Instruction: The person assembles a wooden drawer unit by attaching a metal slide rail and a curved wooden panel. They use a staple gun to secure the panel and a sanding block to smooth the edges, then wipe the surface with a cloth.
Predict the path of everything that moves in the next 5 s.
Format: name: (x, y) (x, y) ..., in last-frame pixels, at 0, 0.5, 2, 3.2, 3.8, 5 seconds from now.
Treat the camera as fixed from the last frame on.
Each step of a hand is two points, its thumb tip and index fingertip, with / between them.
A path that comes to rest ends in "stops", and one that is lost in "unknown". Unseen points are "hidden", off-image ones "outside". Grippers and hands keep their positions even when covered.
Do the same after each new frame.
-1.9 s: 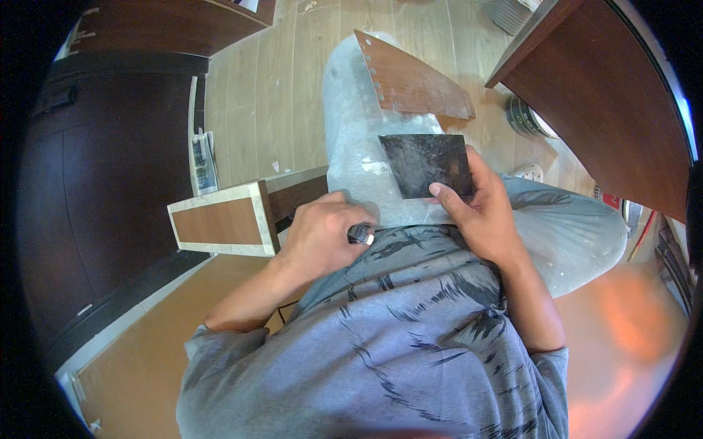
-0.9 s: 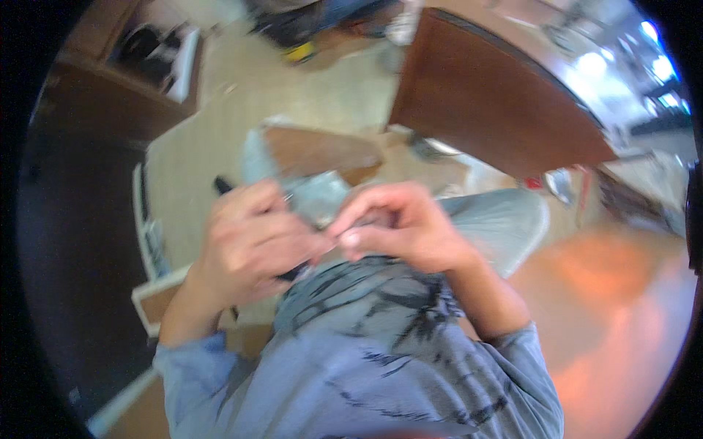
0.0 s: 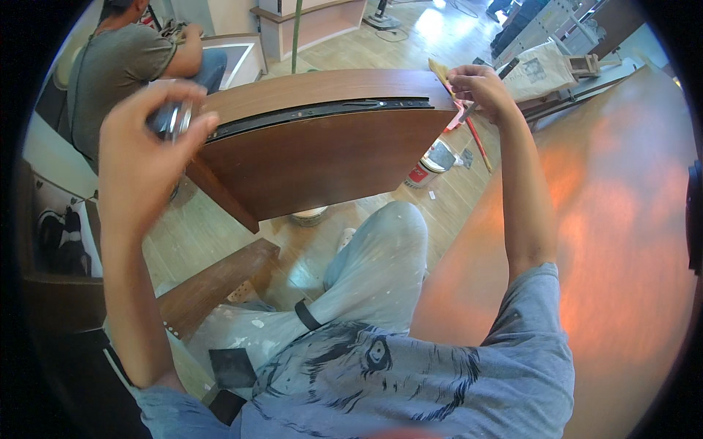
metal staple gun with black handle: (176, 119) (232, 108) (256, 111) (265, 109) (254, 108) (451, 165)
left hand: (210, 124)/(196, 101) (258, 91)/(243, 79) (279, 90)/(259, 83) (279, 88)/(261, 92) (275, 92)/(261, 87) (199, 138)/(183, 133)
right hand: (451, 73)/(449, 75) (438, 76)/(440, 80) (436, 74)/(438, 76) (441, 79)/(433, 74) (444, 81)/(433, 73) (451, 159)/(455, 142)

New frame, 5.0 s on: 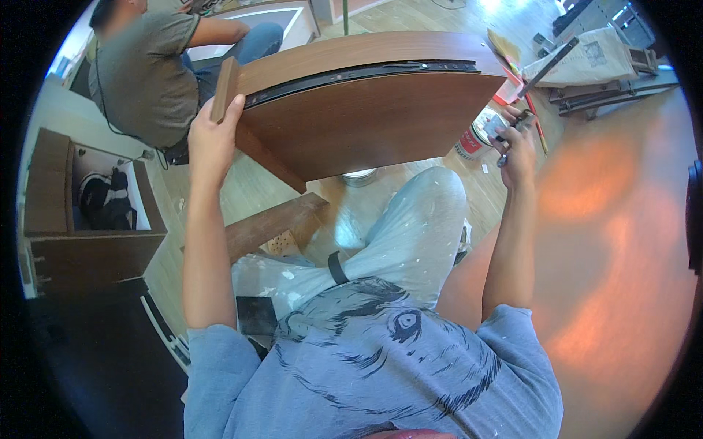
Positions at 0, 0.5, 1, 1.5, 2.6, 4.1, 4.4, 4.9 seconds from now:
wooden drawer with metal slide rail: (362, 110) (342, 111) (338, 110) (368, 99) (415, 89) (421, 97) stops
metal staple gun with black handle: (503, 136) (469, 144) (473, 131) (507, 156) (517, 140) (551, 86) stops
left hand: (240, 95)/(225, 92) (210, 83)/(211, 80) (200, 86)/(202, 89) (238, 55)/(224, 41) (484, 67)/(481, 66) (487, 69)/(482, 67) (492, 71)/(484, 67) (496, 72)/(487, 68)
right hand: (503, 130)/(508, 112) (458, 150)/(465, 123) (456, 123)/(464, 111) (505, 137)/(496, 126) (526, 141)/(518, 129) (533, 78)/(559, 73) (529, 71)/(557, 68) (528, 72)/(558, 71)

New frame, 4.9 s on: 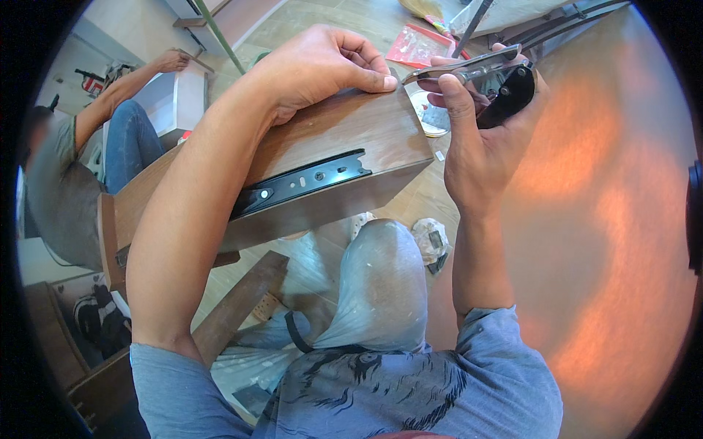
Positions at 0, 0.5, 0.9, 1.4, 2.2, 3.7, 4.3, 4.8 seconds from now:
left hand: (397, 89)/(383, 83) (393, 84)/(378, 77) (392, 87)/(371, 78) (391, 85)/(371, 78) (388, 86)/(371, 79) (384, 84)/(386, 83) (384, 76)/(381, 79) (384, 78)/(382, 80)
right hand: (445, 77)/(498, 53) (444, 77)/(500, 51) (446, 73)/(498, 49) (447, 70)/(490, 51) (447, 74)/(496, 56) (428, 70)/(489, 42) (421, 76)/(486, 47) (420, 84)/(479, 51)

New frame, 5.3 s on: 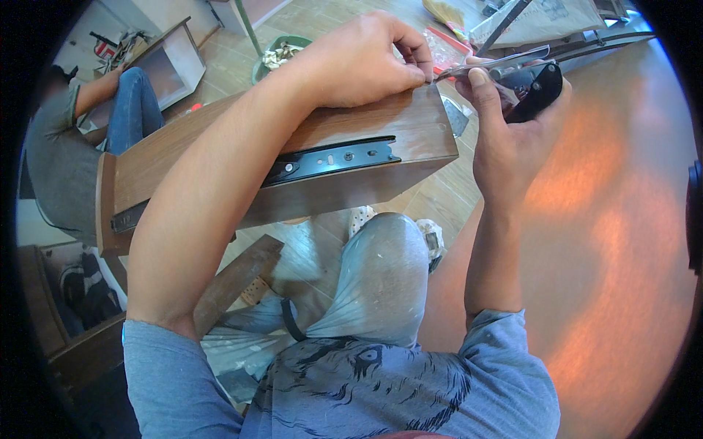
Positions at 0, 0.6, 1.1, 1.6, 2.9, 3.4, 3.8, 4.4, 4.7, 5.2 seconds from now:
wooden drawer with metal slide rail: (314, 166) (312, 164) (318, 164) (373, 153) (328, 164) (298, 162) (307, 163) (301, 167) (324, 164) (360, 160)
metal staple gun with black handle: (514, 79) (510, 74) (525, 103) (398, 206) hidden (402, 207) stops
left hand: (418, 76)/(419, 74) (411, 78)/(409, 73) (400, 85)/(412, 78) (407, 90)/(397, 83) (412, 86)/(388, 80) (408, 70)/(407, 65) (407, 78)/(403, 71) (423, 79)/(408, 72) (411, 69)/(399, 68) (405, 52)/(389, 58)
right hand: (476, 70)/(518, 65) (477, 65)/(504, 59) (498, 99)/(518, 94) (398, 204)/(406, 199) (405, 153)/(404, 155) (428, 73)/(430, 80) (431, 80)/(430, 83) (436, 70)/(431, 73) (481, 99)/(475, 99) (390, 212)/(404, 195)

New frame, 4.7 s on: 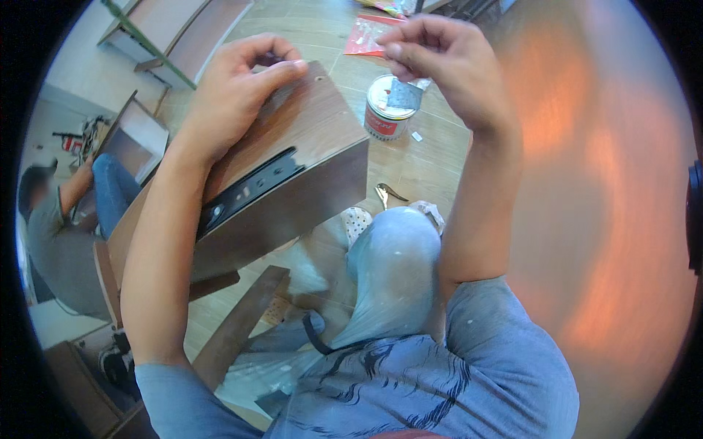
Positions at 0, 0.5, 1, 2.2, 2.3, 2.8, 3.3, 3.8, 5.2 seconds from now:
wooden drawer with metal slide rail: (258, 192) (263, 191) (251, 193) (247, 197) (245, 198) (246, 198) (244, 194) (251, 199) hidden
black square sanding sheet: (272, 403) (272, 403) (272, 403) (272, 403) (272, 403) (272, 403) (272, 403) (272, 403) (287, 417)
left hand: (303, 69)/(295, 73) (287, 56)/(278, 69) (308, 77)/(300, 82) (301, 84)/(306, 76) (302, 84)/(307, 77) (304, 85)/(312, 77) (301, 82)/(302, 75) (301, 79)/(292, 80) unknown
right hand: (396, 64)/(392, 66) (381, 205)/(389, 185) (389, 212)/(391, 196) (369, 39)/(364, 42) (349, 67)/(345, 72) (333, 75)/(332, 80) (334, 74)/(333, 83) (408, 77)/(416, 77) (291, 408)/(262, 405)

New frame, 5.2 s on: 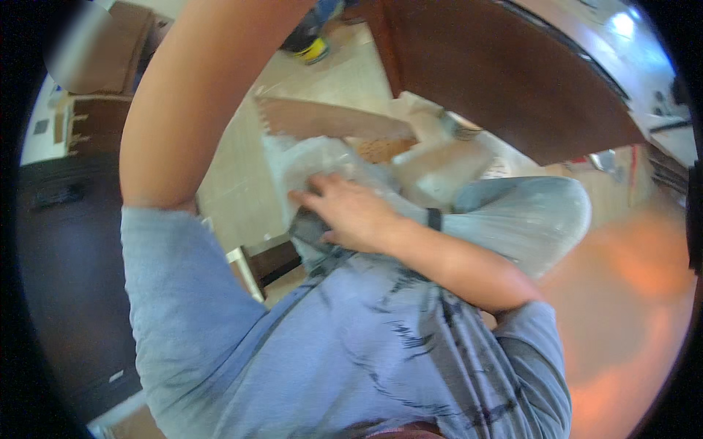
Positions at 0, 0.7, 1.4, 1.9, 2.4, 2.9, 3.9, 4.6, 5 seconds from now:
wooden drawer with metal slide rail: hidden (526, 67) (516, 67) (521, 65) (523, 64) (524, 64) (511, 58) stops
black square sanding sheet: (311, 228) hidden (663, 94) (662, 90) (657, 79) (658, 83) hidden (665, 93) (668, 98)

